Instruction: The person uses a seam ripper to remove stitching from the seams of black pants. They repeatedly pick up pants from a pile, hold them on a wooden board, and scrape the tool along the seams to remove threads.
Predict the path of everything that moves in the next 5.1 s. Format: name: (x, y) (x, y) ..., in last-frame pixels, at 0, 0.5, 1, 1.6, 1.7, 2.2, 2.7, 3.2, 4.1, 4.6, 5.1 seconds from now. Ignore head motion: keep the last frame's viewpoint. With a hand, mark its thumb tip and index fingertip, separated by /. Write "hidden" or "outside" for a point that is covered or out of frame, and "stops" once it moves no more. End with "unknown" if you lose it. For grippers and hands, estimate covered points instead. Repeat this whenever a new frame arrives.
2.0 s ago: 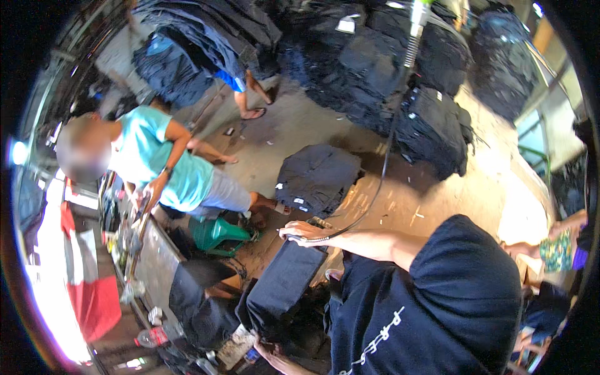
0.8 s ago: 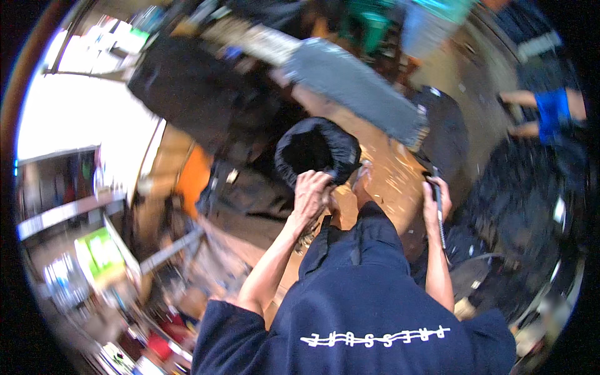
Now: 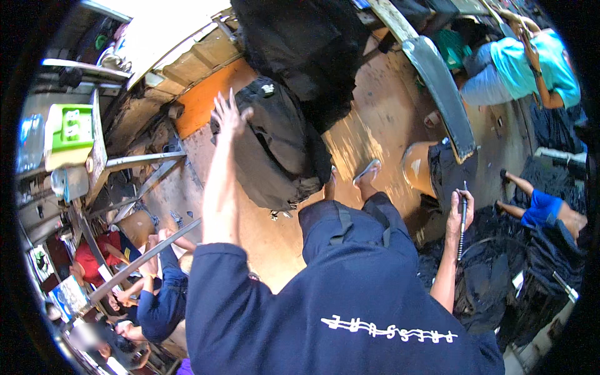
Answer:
pen-shaped rotary tool with flexible cable: (463, 217) (456, 227) (450, 156) (479, 190) (477, 186) (453, 87) (498, 149) (493, 171) (481, 111) (467, 113) (471, 107)
black shorts with white logo: (452, 173) (452, 173) (452, 173) (449, 169) (447, 169) (439, 111) (451, 101) (451, 101) (451, 101) (433, 83) (439, 80)
left hand: (251, 112)/(229, 89) (372, 166)/(372, 155) (383, 151)/(379, 142) (463, 153)/(478, 146) (465, 145)/(475, 148) (423, 46)/(438, 53) (453, 180)/(490, 168) (508, 206)/(509, 199) (499, 135)/(511, 128) (425, 67)/(429, 53) (432, 68)/(433, 47)
right hand: (456, 193)/(461, 191) (460, 208)/(460, 209) (449, 147)/(457, 151) (475, 176)/(481, 182) (476, 171)/(483, 178) (449, 68)/(452, 72) (511, 135)/(506, 135) (504, 161)/(498, 160) (476, 97)/(473, 97) (454, 96)/(460, 95) (468, 96)/(470, 94)

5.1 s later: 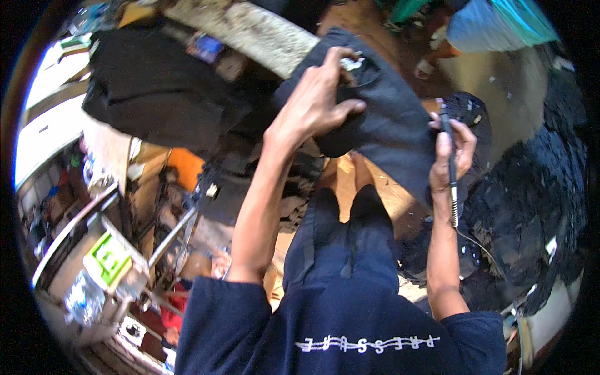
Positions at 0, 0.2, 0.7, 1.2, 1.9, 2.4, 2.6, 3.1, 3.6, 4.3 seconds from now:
pen-shaped rotary tool with flexible cable: (450, 155) (410, 149) (386, 137) (385, 137) (392, 134) (394, 130) (394, 130) (397, 129) (400, 127) (401, 125)
black shorts with white logo: (384, 112) (370, 110) (385, 99) (384, 96) (386, 93) (386, 93) (386, 92) (385, 92) (384, 92) (378, 96)
left hand: (361, 105)/(352, 56) (357, 109)/(350, 56) (353, 103)/(344, 51) (349, 103)/(342, 52) (353, 106)/(339, 53) (352, 103)/(339, 51) (349, 104)/(335, 52) (350, 106)/(333, 51) (351, 105)/(335, 52) (349, 108)/(336, 55)
right hand: (444, 133)/(450, 119) (399, 129)/(404, 111) (374, 122)/(374, 103) (371, 120)/(372, 106) (380, 121)/(381, 99) (384, 119)/(386, 98) (383, 119)/(387, 100) (384, 117)/(389, 99) (387, 114)/(393, 97) (388, 110)/(394, 93)

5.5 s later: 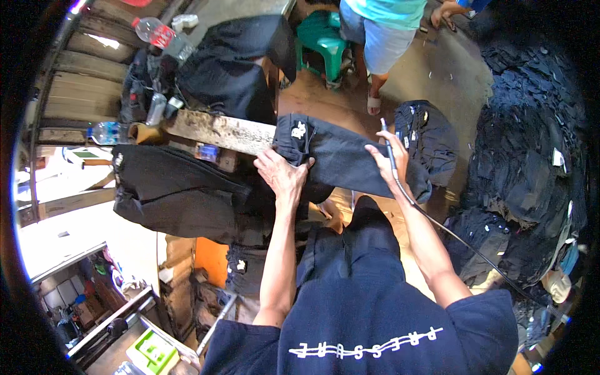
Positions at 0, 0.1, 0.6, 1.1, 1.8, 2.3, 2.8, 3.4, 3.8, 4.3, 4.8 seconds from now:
pen-shaped rotary tool with flexible cable: (391, 157) (387, 156) (350, 140) (368, 160) (366, 162) (370, 163) (371, 163) (391, 146) (425, 176) (440, 188) (391, 151)
black shorts with white logo: (337, 157) (338, 155) (327, 158) (331, 158) (331, 159) (332, 159) (335, 158) (339, 155) (352, 162) (364, 160) (314, 148)
left hand: (308, 161)/(271, 148) (311, 159)/(283, 150) (262, 136)/(237, 127) (314, 128)/(294, 128) (312, 127)/(294, 137) (310, 127)/(292, 137) unknown
right hand: (370, 146)/(380, 135) (366, 148)/(378, 134) (328, 136)/(334, 120) (357, 158)/(352, 147) (352, 159)/(348, 150) (359, 160)/(353, 150) (360, 159)/(355, 151) (379, 136)/(376, 130) (413, 167)/(422, 157) (418, 180)/(432, 170) (369, 147)/(377, 136)

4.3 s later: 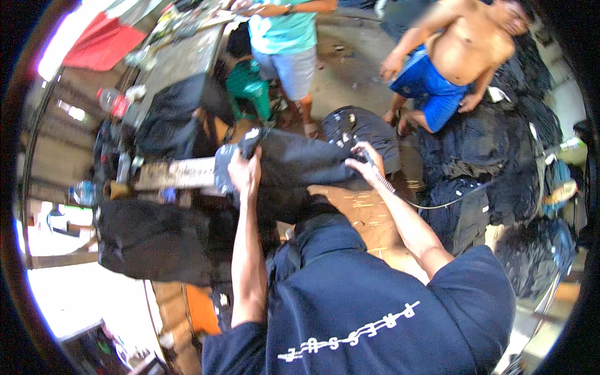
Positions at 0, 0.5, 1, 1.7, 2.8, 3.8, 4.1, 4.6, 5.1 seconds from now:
pen-shaped rotary tool with flexible cable: (370, 163) (311, 148) (311, 143) (320, 165) (315, 176) (316, 169) (315, 176) (315, 167) (316, 170)
black shorts with white logo: (291, 164) (249, 169) (249, 170) (267, 175) (273, 181) stops
left hand: (256, 149)/(244, 149) (201, 171)/(184, 176) (236, 179)/(209, 206) (295, 183)/(279, 189) (297, 187)/(276, 191) (296, 187)/(275, 191) (297, 188)/(275, 192) (297, 193)/(291, 200) (294, 196)/(288, 198)
right hand: (346, 165)/(356, 152) (291, 153)/(295, 141) (288, 143)/(288, 138) (310, 167)/(302, 161) (311, 177)/(301, 173) (310, 170)/(302, 164) (311, 179)/(302, 174) (311, 167)/(302, 162) (312, 171)/(302, 167)

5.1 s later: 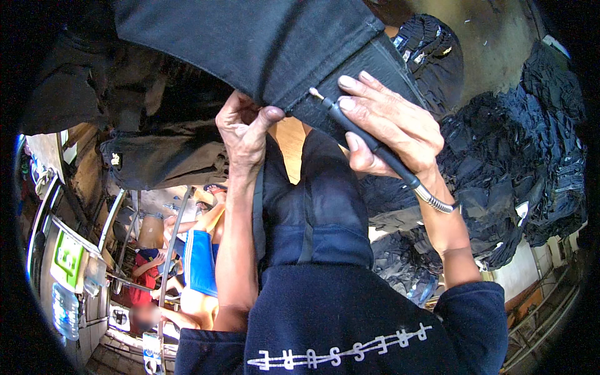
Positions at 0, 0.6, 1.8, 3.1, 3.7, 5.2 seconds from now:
pen-shaped rotary tool with flexible cable: (369, 141) (379, 133) (400, 113) (379, 135) (393, 124) (444, 162)
black shorts with white logo: (258, 45) (255, 52) (255, 48) (258, 47) (258, 50) (301, 32)
left hand: (278, 107)/(264, 95) (281, 105)/(266, 91) (278, 110)/(264, 95) (283, 108)/(268, 91) (285, 108)/(271, 95) outside
right hand: (359, 127)/(349, 100) (364, 116)/(362, 90) (384, 95)/(393, 66) (368, 120)/(361, 91) (383, 103)/(383, 77) (433, 130)/(449, 129)

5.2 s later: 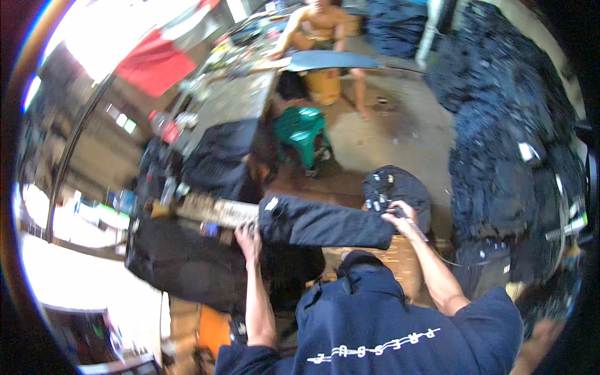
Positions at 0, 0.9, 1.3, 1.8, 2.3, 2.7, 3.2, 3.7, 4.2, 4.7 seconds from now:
pen-shaped rotary tool with flexible cable: (405, 219) (398, 165) (334, 236) (343, 223) (305, 233) (294, 242) (293, 242) (293, 240) stops
black shorts with white logo: (319, 225) (364, 211) (315, 228) (296, 220) (287, 218) (281, 223) stops
left hand: (259, 226)/(251, 222) (334, 205)/(328, 209) (257, 202)/(251, 196) (286, 239)/(270, 236) (281, 241)/(262, 235) (278, 247)/(260, 239) stops
right hand: (386, 216)/(391, 209) (379, 159)/(383, 151) (327, 243)/(322, 236) (335, 220)/(333, 210) (294, 232)/(288, 225) (287, 242)/(281, 237) (287, 242)/(280, 238) (287, 241)/(281, 235) (287, 239)/(283, 232) (288, 236)/(283, 231)

